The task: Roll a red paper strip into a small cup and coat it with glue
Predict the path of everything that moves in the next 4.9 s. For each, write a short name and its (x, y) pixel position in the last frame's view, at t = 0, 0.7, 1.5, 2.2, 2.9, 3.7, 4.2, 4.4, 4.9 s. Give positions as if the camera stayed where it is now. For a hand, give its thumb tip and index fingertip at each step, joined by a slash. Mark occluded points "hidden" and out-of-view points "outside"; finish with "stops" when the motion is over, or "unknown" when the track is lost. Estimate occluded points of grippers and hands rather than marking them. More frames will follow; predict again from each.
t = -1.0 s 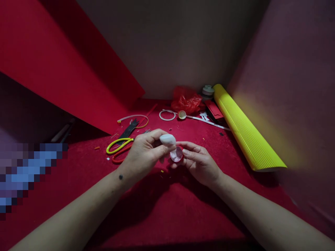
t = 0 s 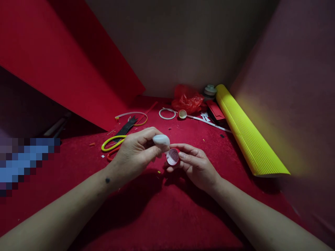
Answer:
small red paper cup: (173, 157) (173, 157) (181, 158) (183, 166) (174, 159) (173, 159) (172, 164) (172, 163) (173, 162)
small white glue bottle: (162, 142) (163, 144) (160, 143) (165, 150) (162, 144) (160, 139) stops
left hand: (166, 145)/(168, 148) (168, 146)/(170, 148) (168, 147)/(169, 147) (173, 153)/(172, 154) (171, 149)/(171, 150) (164, 135)/(162, 145) (169, 138)/(164, 146) (171, 142)/(168, 145) (167, 139)/(166, 141)
right hand: (179, 154)/(172, 146) (179, 153)/(172, 147) (182, 144)/(170, 154) (184, 143)/(165, 164) (181, 149)/(168, 151) (178, 150)/(165, 156) (175, 154)/(161, 162) (176, 153)/(163, 161) (177, 152)/(163, 159)

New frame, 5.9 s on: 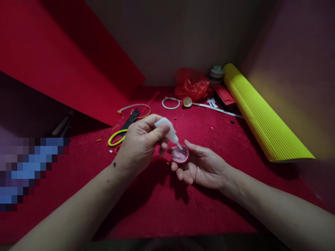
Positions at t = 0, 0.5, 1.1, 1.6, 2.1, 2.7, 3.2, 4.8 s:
small white glue bottle: (168, 130) (146, 114) (108, 89) (104, 86) (123, 98) (130, 101) (131, 99) (71, 88)
left hand: (174, 126)/(171, 130) (140, 107)/(140, 106) (98, 90)/(98, 89) (103, 96)/(100, 86) (101, 87)/(102, 96) (126, 102)/(122, 99) (129, 106)/(125, 98) (49, 87)/(47, 75)
right hand: (183, 144)/(169, 153) (184, 142)/(171, 148) stops

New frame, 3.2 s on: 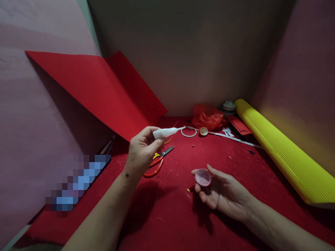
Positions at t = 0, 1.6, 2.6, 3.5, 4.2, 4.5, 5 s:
small white glue bottle: (165, 132) (133, 128) (122, 174) stops
black and purple glue tube: hidden hidden (135, 205) hidden hidden (130, 201) (133, 199)
left hand: (166, 140)/(164, 134) (133, 131)/(130, 124) (112, 185)/(113, 182) (165, 181)/(161, 182) (165, 175)/(165, 179) (166, 174)/(166, 179) (169, 176)/(171, 178)

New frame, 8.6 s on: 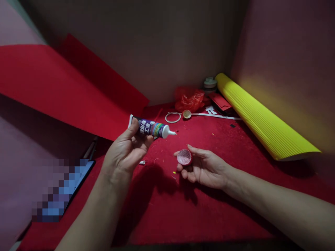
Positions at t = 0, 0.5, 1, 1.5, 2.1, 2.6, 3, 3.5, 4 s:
black and purple glue tube: (148, 128) (153, 137) (157, 139) (158, 140) (158, 141) (158, 141) (157, 139) stops
left hand: (141, 118)/(142, 124) (156, 135)/(152, 132) (163, 137)/(160, 139) unknown
right hand: (187, 148)/(176, 155) (187, 147)/(180, 156) stops

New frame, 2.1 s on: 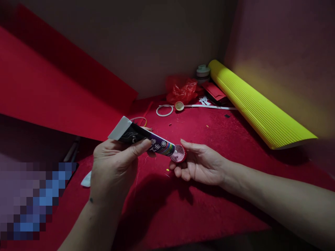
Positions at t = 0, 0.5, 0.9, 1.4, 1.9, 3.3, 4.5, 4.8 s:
black and purple glue tube: (142, 138) (142, 139) (139, 137) (140, 136) (137, 137) (142, 142) (146, 144) (147, 145)
left hand: (153, 139)/(148, 137) (151, 138)/(147, 139) (152, 140)/(145, 136) (151, 135)/(147, 135) (146, 134)/(142, 134) (157, 144)/(151, 145) (160, 147)/(155, 144) (161, 149)/(156, 144)

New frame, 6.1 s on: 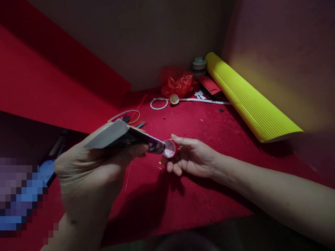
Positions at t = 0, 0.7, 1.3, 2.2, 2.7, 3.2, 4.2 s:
black and purple glue tube: (130, 139) (132, 137) (131, 132) (130, 128) (109, 121) (95, 121) (99, 127)
right hand: (171, 138)/(166, 151) (171, 138)/(165, 151) (171, 138)/(161, 149) (171, 138)/(163, 151) (170, 138)/(162, 149) (164, 141)/(164, 136) (162, 149)/(168, 141)

